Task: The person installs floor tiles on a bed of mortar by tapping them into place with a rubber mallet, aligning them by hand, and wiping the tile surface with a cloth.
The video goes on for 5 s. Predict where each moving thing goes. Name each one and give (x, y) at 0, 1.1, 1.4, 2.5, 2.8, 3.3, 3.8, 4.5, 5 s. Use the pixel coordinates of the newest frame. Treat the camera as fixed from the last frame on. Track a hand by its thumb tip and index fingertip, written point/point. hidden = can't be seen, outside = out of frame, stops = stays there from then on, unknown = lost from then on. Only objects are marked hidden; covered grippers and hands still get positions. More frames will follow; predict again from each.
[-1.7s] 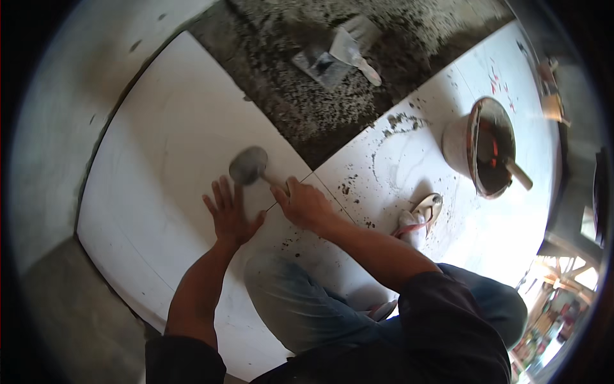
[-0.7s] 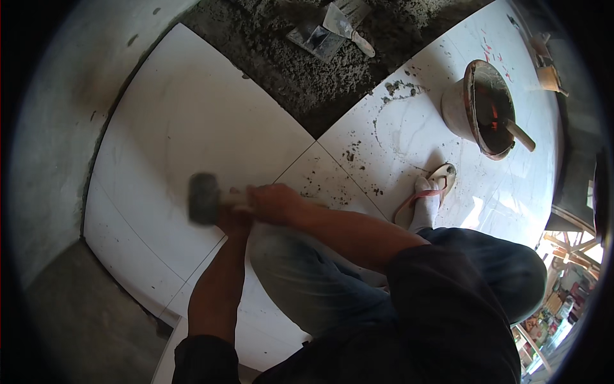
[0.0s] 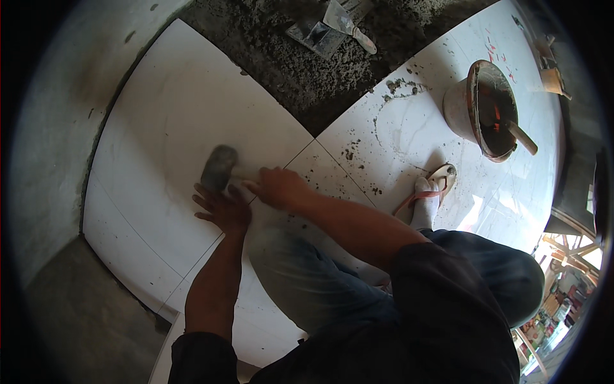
rubber mallet with wooden handle: (225, 173) (204, 172) (224, 159) (240, 164) (275, 131) (278, 133) (274, 135) (244, 168) (243, 146)
left hand: (238, 192)/(211, 187) (235, 190)/(207, 183) (236, 190)/(207, 185) (229, 187)/(198, 188) (233, 232)/(206, 236) (221, 244)/(200, 252) (246, 201)/(216, 200) unknown
right hand: (237, 196)/(256, 185) (233, 181)/(254, 176) (236, 184)/(257, 175) (260, 174)/(284, 170) (284, 152)/(303, 151) (299, 158)/(312, 146) (301, 162)/(319, 158) (258, 175)/(277, 167) (267, 156)/(289, 149)

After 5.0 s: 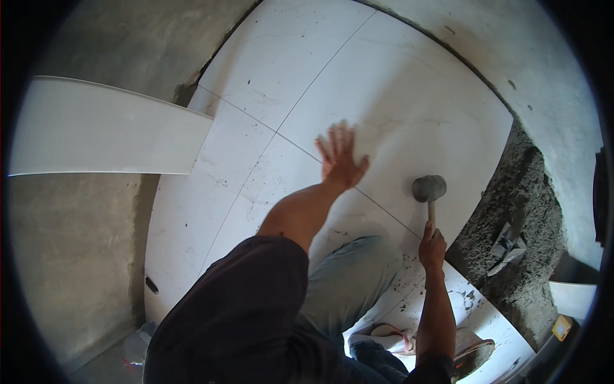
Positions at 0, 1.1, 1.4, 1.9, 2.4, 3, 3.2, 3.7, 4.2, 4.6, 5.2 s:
rubber mallet with wooden handle: (430, 196) (423, 204) (420, 212) (501, 155) (495, 143) (489, 112) (487, 109) (500, 135) (494, 126) (496, 123) (503, 127)
left hand: (366, 159)/(351, 129) (348, 79)/(341, 55) (364, 47)/(357, 28) (400, 39)/(380, 20) (401, 39)/(382, 21) (463, 134)/(454, 107) unknown
right hand: (428, 222)/(429, 234) (418, 230)/(424, 241) (416, 237)/(422, 245) (485, 174)/(475, 185) (493, 165)/(480, 172) (491, 140)/(494, 151) (493, 140)/(497, 151) (496, 146)/(498, 149) (498, 149)/(497, 155) stops

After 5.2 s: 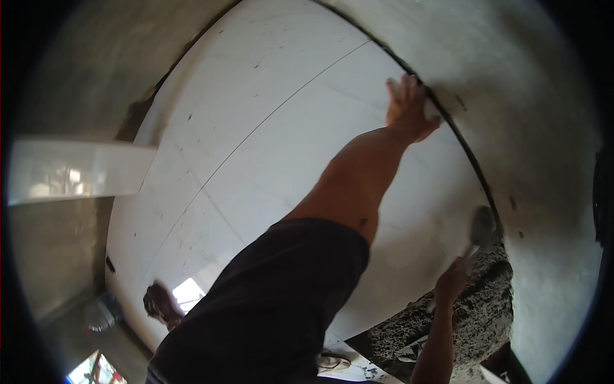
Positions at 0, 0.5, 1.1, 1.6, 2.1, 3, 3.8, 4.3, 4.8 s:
rubber mallet with wooden handle: (479, 234) (475, 227) (472, 231) (459, 235) (470, 224) (478, 237) (478, 230) (459, 231) (436, 243)
left hand: (439, 120)/(423, 84) (431, 115)/(417, 79) (410, 89)/(385, 58) (407, 86)/(379, 64) unknown
right hand: (459, 256)/(462, 260) (457, 257)/(451, 265) (456, 252)/(446, 263) (449, 245)/(445, 259) (442, 247)/(442, 260) (449, 248)/(448, 261) (442, 247)/(440, 262) (437, 251)/(433, 261) (406, 266)/(408, 278)

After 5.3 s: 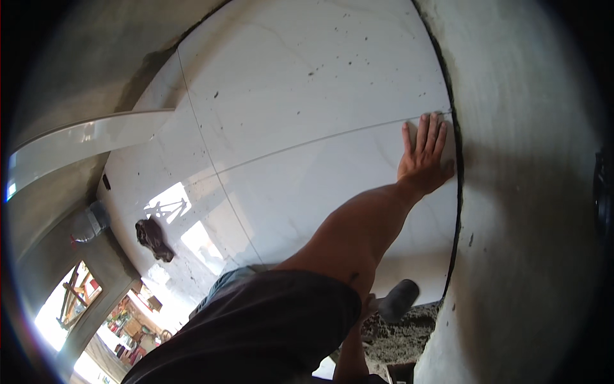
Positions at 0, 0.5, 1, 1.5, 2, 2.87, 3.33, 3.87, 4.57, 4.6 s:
rubber mallet with wooden handle: (395, 301) (396, 287) (408, 304) (377, 283) (390, 291) (381, 290) (369, 287) (375, 276) (404, 253) (405, 252)
right hand: (362, 291)/(358, 298) (369, 291)/(363, 297) (365, 294)/(361, 299) (358, 292)/(356, 300) (356, 291)/(355, 300) (351, 289)/(352, 291) (346, 289)/(348, 290) (354, 284)/(351, 288) (366, 262)/(370, 274) (367, 262)/(371, 274)

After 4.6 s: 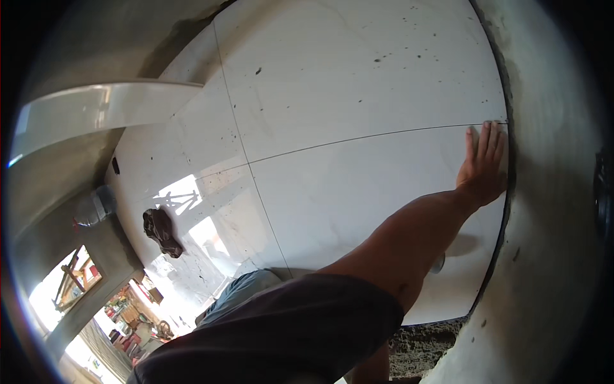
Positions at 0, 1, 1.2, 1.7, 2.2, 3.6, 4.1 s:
rubber mallet with wooden handle: (438, 263) (437, 249) (439, 250) (432, 243) (379, 327) (328, 332) (330, 329)
left hand: (506, 174)/(499, 130) (259, 197)/(241, 174) (315, 203)/(301, 175) (215, 178)/(199, 162) (307, 212)/(305, 189) (284, 134)/(257, 109) (280, 115)/(254, 109)
right hand: (399, 273)/(400, 285) (415, 266)/(418, 277) (415, 265)/(418, 275) (408, 266)/(413, 272) (353, 341)/(357, 344) (309, 335)/(302, 331) (311, 334)/(304, 328)

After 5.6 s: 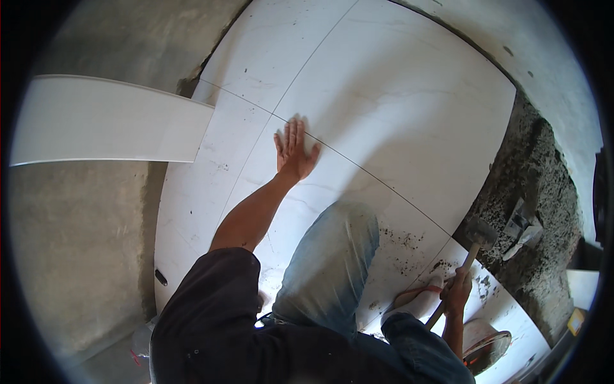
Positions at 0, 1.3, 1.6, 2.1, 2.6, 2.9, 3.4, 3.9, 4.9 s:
rubber mallet with wooden handle: (478, 240) (471, 237) (480, 253) (473, 244) (485, 245) (504, 265) (490, 255) (462, 190) (487, 213)
left hand: (323, 150)/(307, 124) (373, 206)/(395, 197) (311, 137)/(293, 117) unknown
right hand: (463, 266)/(457, 274) (455, 271)/(448, 278) (462, 282)/(456, 287) (458, 273)/(452, 281) (463, 275)/(456, 280) (478, 291)/(469, 293) (468, 287)/(468, 285) (466, 233)/(472, 234) (472, 254)/(470, 258)

